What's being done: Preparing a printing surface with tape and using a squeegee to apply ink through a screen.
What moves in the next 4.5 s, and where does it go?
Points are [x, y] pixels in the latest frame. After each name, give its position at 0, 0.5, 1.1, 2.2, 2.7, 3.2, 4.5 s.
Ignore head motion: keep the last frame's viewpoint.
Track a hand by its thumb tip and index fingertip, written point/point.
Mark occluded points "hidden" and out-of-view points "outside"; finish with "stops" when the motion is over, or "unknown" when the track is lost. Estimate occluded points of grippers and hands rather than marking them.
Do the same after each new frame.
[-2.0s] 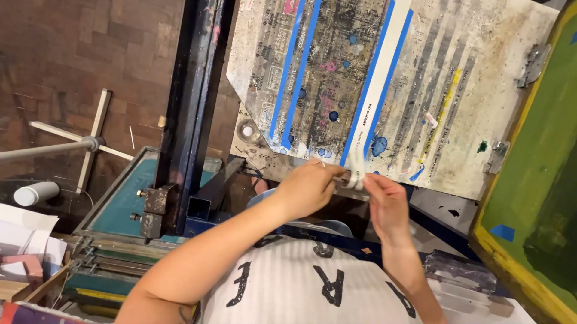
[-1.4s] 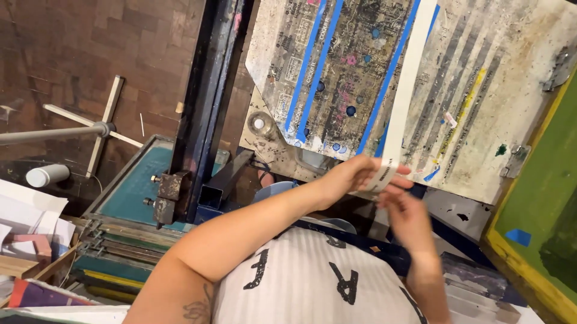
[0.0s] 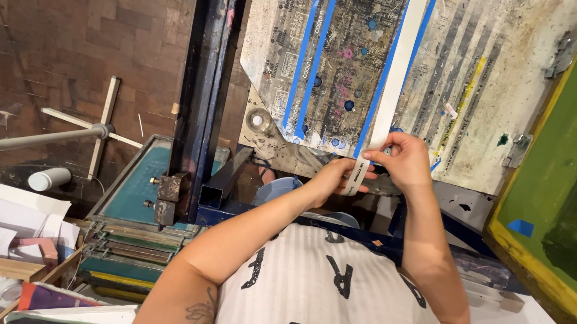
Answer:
green mesh printing screen with metal frame: [544, 184] [544, 184] [544, 184] [544, 184] [488, 147] [448, 119] [446, 127]
metal-handled squeegee: [478, 279] [478, 279] [478, 279] [478, 279] [478, 279] hidden [463, 269]
left hand: [356, 164]/[372, 168] [352, 169]/[338, 175] [444, 9]/[424, 3] [403, 113]/[428, 56] [291, 186]/[310, 161] [133, 229]/[140, 222] [374, 213]/[386, 214]
right hand: [364, 156]/[377, 149] [363, 157]/[375, 150] [371, 155]/[403, 119] [404, 217]/[426, 171] unknown

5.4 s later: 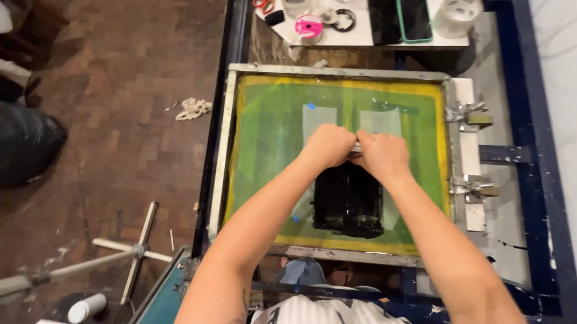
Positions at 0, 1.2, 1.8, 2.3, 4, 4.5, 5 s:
green mesh printing screen with metal frame: [335, 164] [328, 162] [327, 154] [328, 155] hidden [432, 188] [432, 188]
metal-handled squeegee: [355, 148] [341, 148] [343, 218] [417, 233] hidden hidden hidden
left hand: [350, 151]/[345, 145] [267, 273]/[264, 250] [265, 279]/[264, 257] [266, 276]/[264, 257] unknown
right hand: [352, 160]/[364, 143] [347, 157]/[364, 143] [357, 213]/[367, 218] [399, 231]/[428, 219] unknown

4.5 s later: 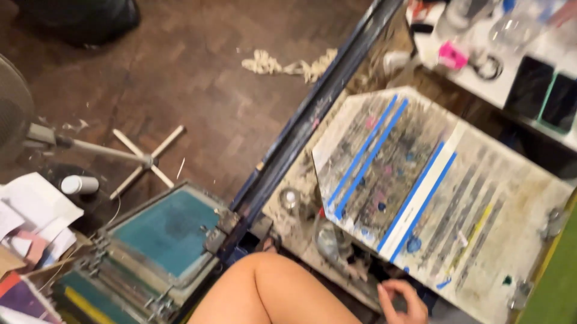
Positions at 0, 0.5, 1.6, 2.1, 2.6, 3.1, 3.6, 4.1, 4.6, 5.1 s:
white fabric ribbon: [417, 202] [417, 202] [420, 192] [442, 193] [419, 201] [407, 198] [407, 198] [407, 198] [421, 197] [410, 200]
right hand: [382, 285]/[385, 286] [412, 232]/[418, 232] [436, 223]/[406, 228] [437, 224]/[429, 216] [388, 267]/[390, 256] [385, 250]/[395, 249] [385, 249]/[395, 248] [382, 251]/[395, 247] [377, 251]/[392, 249] [382, 258]/[393, 253]

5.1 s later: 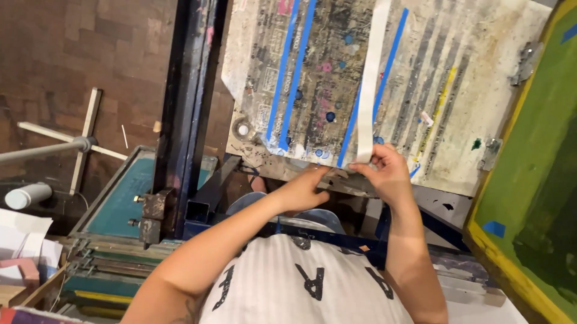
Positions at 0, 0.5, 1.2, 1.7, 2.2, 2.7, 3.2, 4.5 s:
white fabric ribbon: [368, 90] [367, 90] [366, 91] [366, 91] [385, 90] [386, 85] [385, 85] [345, 141]
left hand: [328, 195]/[335, 170] [334, 188]/[345, 175] [334, 188]/[345, 175] [344, 158]/[344, 145] [423, 19]/[407, 5] [406, 12]/outside [406, 12]/outside [187, 250]/[198, 216]
right hand: [350, 168]/[361, 158] [349, 162]/[361, 157] [348, 161]/[362, 155] [347, 162]/[362, 155] [348, 165]/[376, 129] [350, 161]/[368, 129] [349, 162]/[362, 129] unknown

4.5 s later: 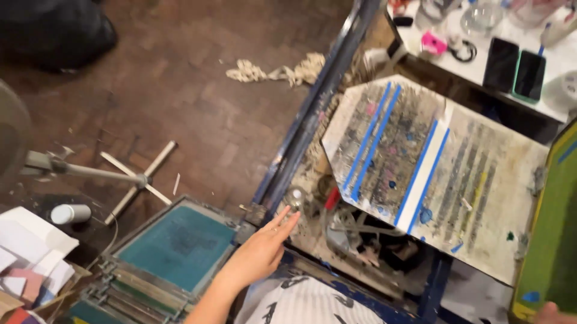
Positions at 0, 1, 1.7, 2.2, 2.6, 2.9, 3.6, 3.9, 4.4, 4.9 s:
green mesh printing screen with metal frame: hidden [403, 175] [403, 175] [403, 175] [403, 175] [403, 175] [403, 175] [398, 169] [399, 158] [397, 165]
metal-handled squeegee: outside outside outside [439, 162] [433, 186] [426, 218] [433, 168] [437, 159] [450, 156] [422, 241]
left hand: [279, 244]/[300, 214] [357, 247]/[375, 245] [425, 211]/[445, 200] [422, 164]/[426, 156] [416, 188]/[421, 178] [405, 220]/[410, 209] [342, 249]/[331, 235] [318, 252]/[319, 224] [315, 245]/[321, 225] [315, 247]/[320, 225]

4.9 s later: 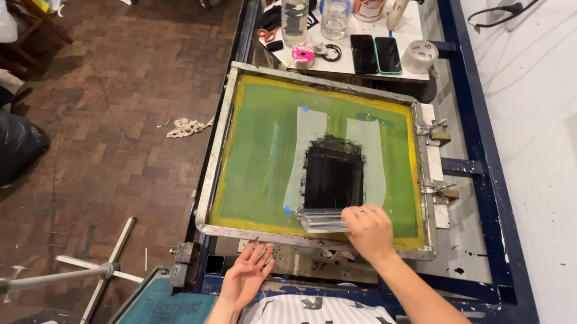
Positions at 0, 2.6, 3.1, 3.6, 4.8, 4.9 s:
white fabric ribbon: hidden [341, 167] [341, 167] [341, 167] [357, 162] [349, 163]
green mesh printing screen with metal frame: [316, 164] hidden [425, 178] stops
metal-handled squeegee: [329, 221] hidden hidden [419, 266] stops

